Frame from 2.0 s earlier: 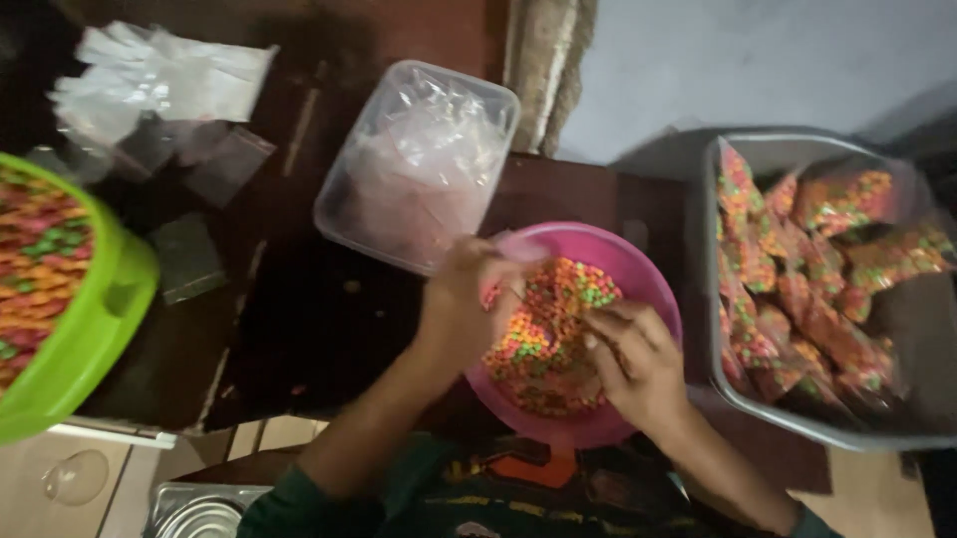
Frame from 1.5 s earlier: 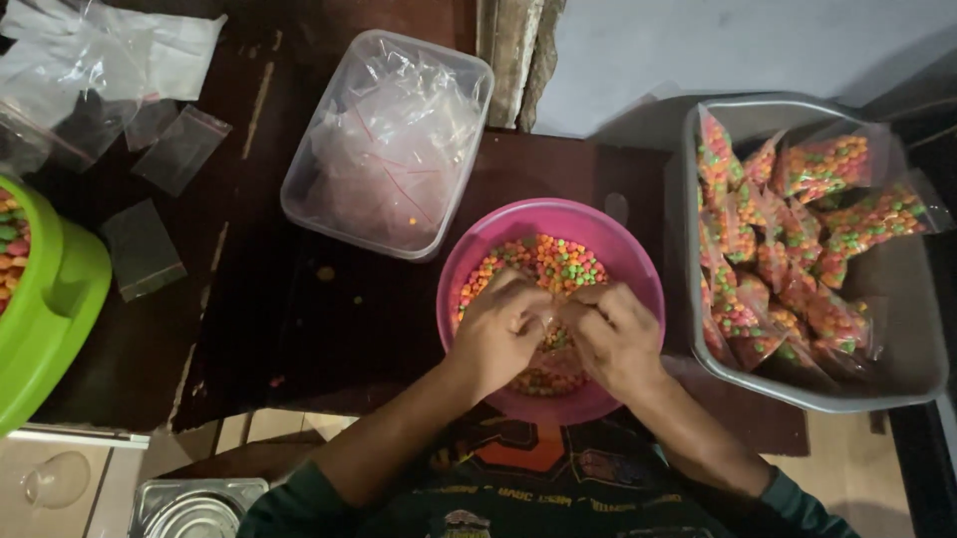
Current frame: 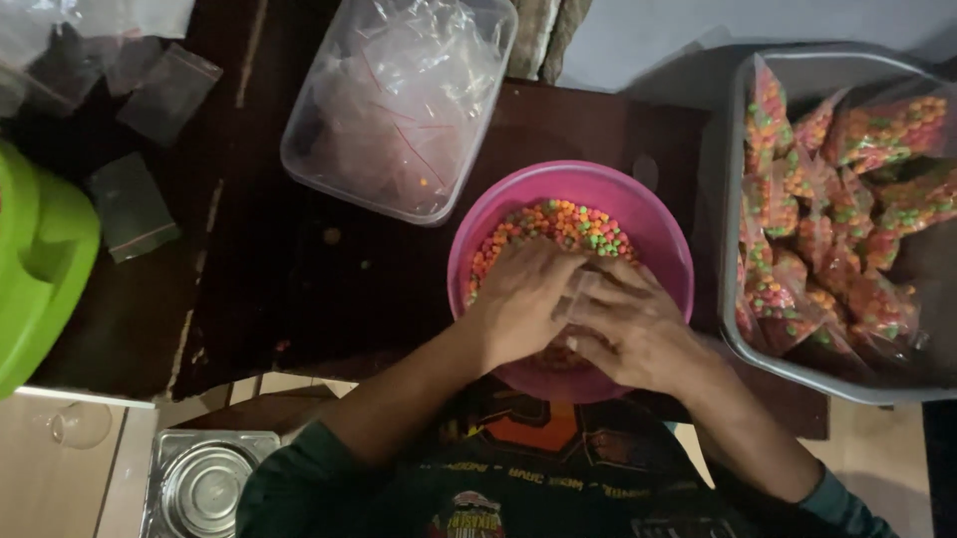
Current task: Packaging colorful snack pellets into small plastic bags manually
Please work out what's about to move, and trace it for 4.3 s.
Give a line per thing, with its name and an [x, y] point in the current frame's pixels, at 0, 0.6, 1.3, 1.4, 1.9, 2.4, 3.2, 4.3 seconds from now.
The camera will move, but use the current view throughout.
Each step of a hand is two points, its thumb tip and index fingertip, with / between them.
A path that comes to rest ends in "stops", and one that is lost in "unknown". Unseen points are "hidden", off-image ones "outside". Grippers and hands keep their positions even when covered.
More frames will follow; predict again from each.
small clear zip bag: [568, 299] [519, 250] [513, 247] [513, 248] [517, 247] [537, 259] [554, 287] [521, 241]
clear plastic spoon: hidden hidden [575, 304] [574, 310] [561, 310] [578, 300] hidden [552, 313]
left hand: [569, 305]/[585, 260] [566, 268]/[539, 223] [561, 260]/[543, 222] [554, 265]/[528, 228] [553, 258]/[522, 213] [541, 266]/[534, 235] [576, 311]/[559, 257] [550, 258]/[520, 202]
right hand: [564, 337]/[565, 319] [539, 330]/[525, 322] [598, 296]/[595, 278] [599, 307]/[584, 291] [580, 303]/[582, 304] [621, 272]/[604, 275] [585, 270]/[575, 273] [560, 318]/[565, 314]

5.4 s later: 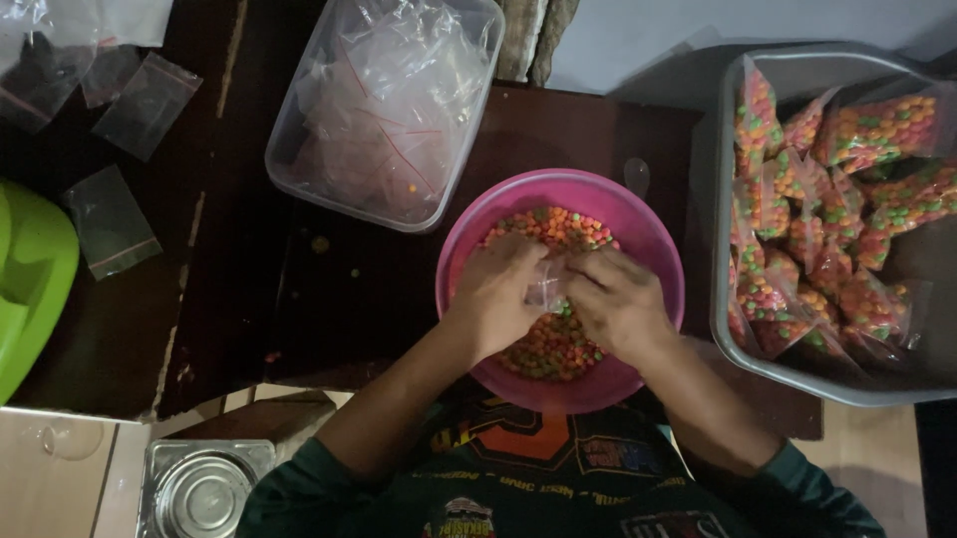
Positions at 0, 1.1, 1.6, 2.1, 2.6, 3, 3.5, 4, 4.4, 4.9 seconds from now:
small clear zip bag: [546, 284] [517, 249] [519, 251] [521, 250] [530, 261] [544, 277] [521, 250] [523, 255] [542, 280] [542, 282]
clear plastic spoon: hidden [553, 299] [547, 316] [537, 320] [576, 283] [558, 297] [541, 311] [569, 301] [568, 266] [561, 285]
left hand: [555, 302]/[546, 255] [551, 262]/[527, 223] [546, 259]/[523, 223] [548, 261]/[525, 222] [545, 276]/[531, 231] [558, 296]/[546, 247] [551, 266]/[526, 222] [547, 264]/[525, 226] [557, 294]/[548, 246] [561, 295]/[548, 250]
right hand: [581, 266]/[562, 279] [575, 281]/[565, 267] [550, 313]/[549, 322] [562, 305]/[548, 295] [614, 261]/[601, 266] [597, 258]/[577, 262] [568, 319]/[568, 313] [605, 270]/[585, 279] [609, 265]/[600, 267] [581, 270]/[568, 257]

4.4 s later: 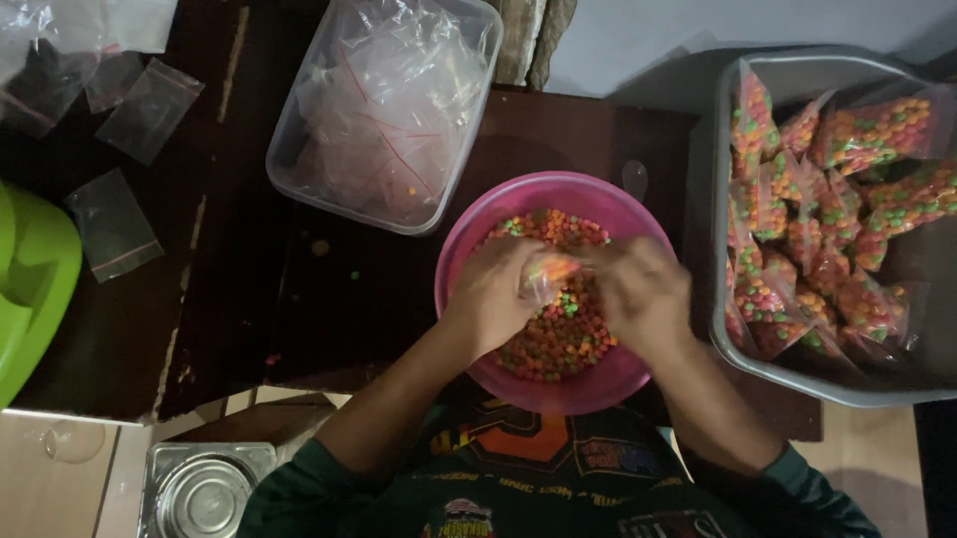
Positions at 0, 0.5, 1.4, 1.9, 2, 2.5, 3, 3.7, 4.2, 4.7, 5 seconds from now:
small clear zip bag: [540, 281] [540, 283] [515, 251] [535, 278] [540, 279] [541, 281] [507, 250] [495, 251] [503, 252] stops
clear plastic spoon: [565, 267] [558, 286] [546, 317] [583, 266] [570, 265] [566, 295] [563, 318] [563, 261] [550, 287] [534, 317] [549, 298]
left hand: [555, 295]/[546, 248] [559, 296]/[546, 251] [551, 266]/[525, 223] [554, 288]/[541, 243] [560, 283]/[549, 247] [562, 289]/[547, 249] [534, 257]/[516, 224] [524, 251]/[495, 216] [526, 255]/[500, 218] [533, 256]/[505, 220] [542, 256]/[519, 223]
right hand: [606, 266]/[597, 268] [577, 271]/[565, 258] [575, 289]/[560, 293] [644, 248]/[614, 250] [617, 254]/[608, 264] [575, 269]/[561, 264] [577, 293]/[577, 291] [591, 273]/[597, 253] [584, 279]/[561, 266] [559, 302]/[540, 293] [584, 274]/[564, 273]

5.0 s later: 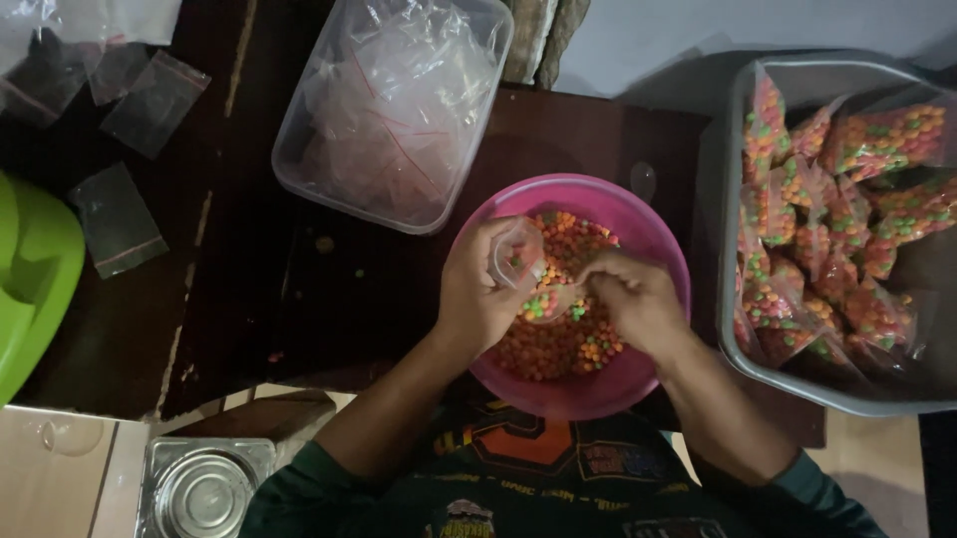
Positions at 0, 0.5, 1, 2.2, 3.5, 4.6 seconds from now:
small clear zip bag: [516, 257] [544, 283] [526, 254] [542, 276] [506, 245] [542, 283]
clear plastic spoon: [555, 300] [572, 275] [577, 283] [587, 259] [546, 315] hidden
left hand: [550, 259]/[527, 225] [563, 293]/[552, 251] [552, 263]/[531, 222] [560, 281]/[541, 250] [539, 251]/[521, 218] [571, 300]/[554, 254]
right hand: [590, 277]/[570, 276] [611, 265]/[590, 271] [611, 265]/[605, 270] [643, 248]/[619, 247] [582, 288]/[564, 291] [585, 281]/[563, 267]

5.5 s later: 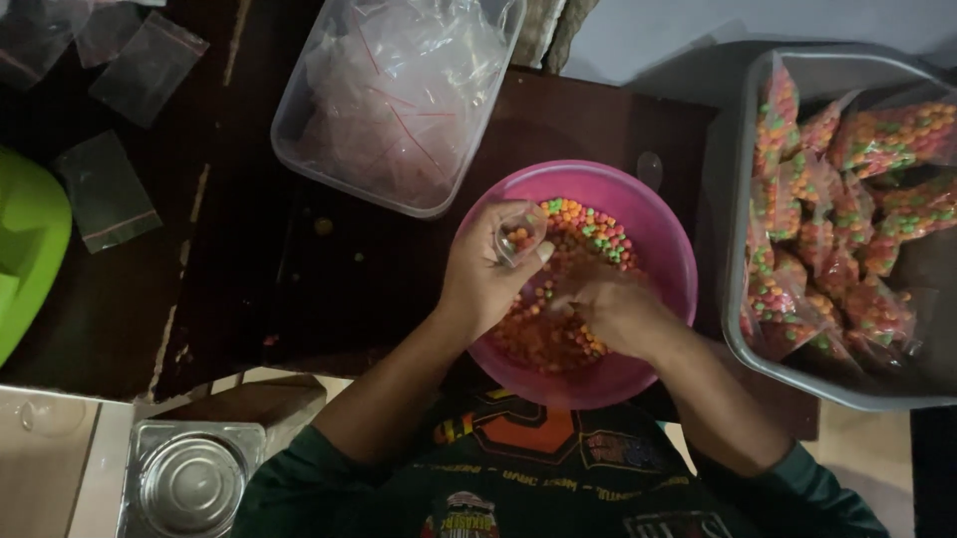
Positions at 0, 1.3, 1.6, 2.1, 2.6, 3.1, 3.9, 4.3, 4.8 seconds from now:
small clear zip bag: [517, 236] [548, 269] [550, 269] [546, 260] [500, 236] [548, 269] [545, 261] [502, 237] [515, 240]
clear plastic spoon: [556, 303] [596, 261] [604, 251] [615, 235] [554, 316] [599, 267] [603, 240] [552, 310] [566, 317]
left hand: [558, 248]/[536, 212] [567, 283]/[549, 237] [567, 288]/[552, 240] [565, 272]/[558, 232] [535, 238]/[503, 198] [568, 267]/[558, 239] [567, 266]/[557, 234] [533, 235]/[501, 196] [547, 244]/[521, 205]
right hand: [568, 297]/[562, 296] [657, 246]/[630, 268] [613, 268]/[579, 259] [667, 246]/[649, 239] [569, 299]/[551, 304] [659, 248]/[631, 252] [653, 252]/[639, 247] [574, 294]/[570, 310] [592, 290]/[581, 292]

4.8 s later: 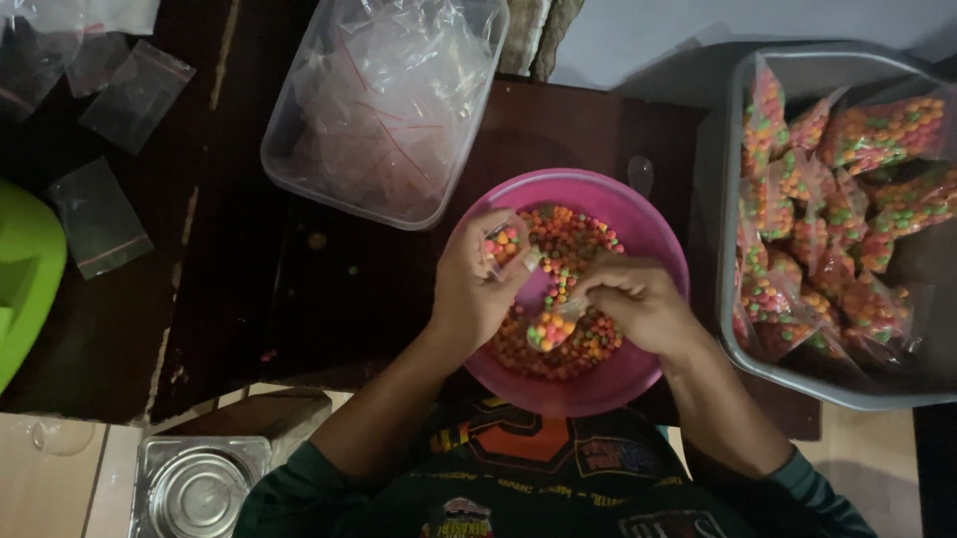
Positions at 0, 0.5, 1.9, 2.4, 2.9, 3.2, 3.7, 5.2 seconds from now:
small clear zip bag: [504, 248] [542, 277] [560, 296] [562, 296] [559, 300] [562, 294] [588, 286] [799, 118]
clear plastic spoon: [558, 323] [598, 270] hidden hidden hidden hidden hidden [544, 318]
left hand: [535, 252]/[508, 213] [561, 281]/[546, 244] [559, 273]/[554, 281] [550, 278]/[551, 276] [550, 281]/[546, 288] [550, 283]/[546, 284] [555, 264]/[554, 244] [399, 184]/[384, 164]
right hand: [583, 296]/[572, 298] [645, 257]/[622, 255] [571, 283]/[577, 282] [575, 271]/[585, 282] [570, 282]/[569, 287] [578, 273]/[582, 279] [592, 271]/[601, 282] [621, 244]/[632, 240]

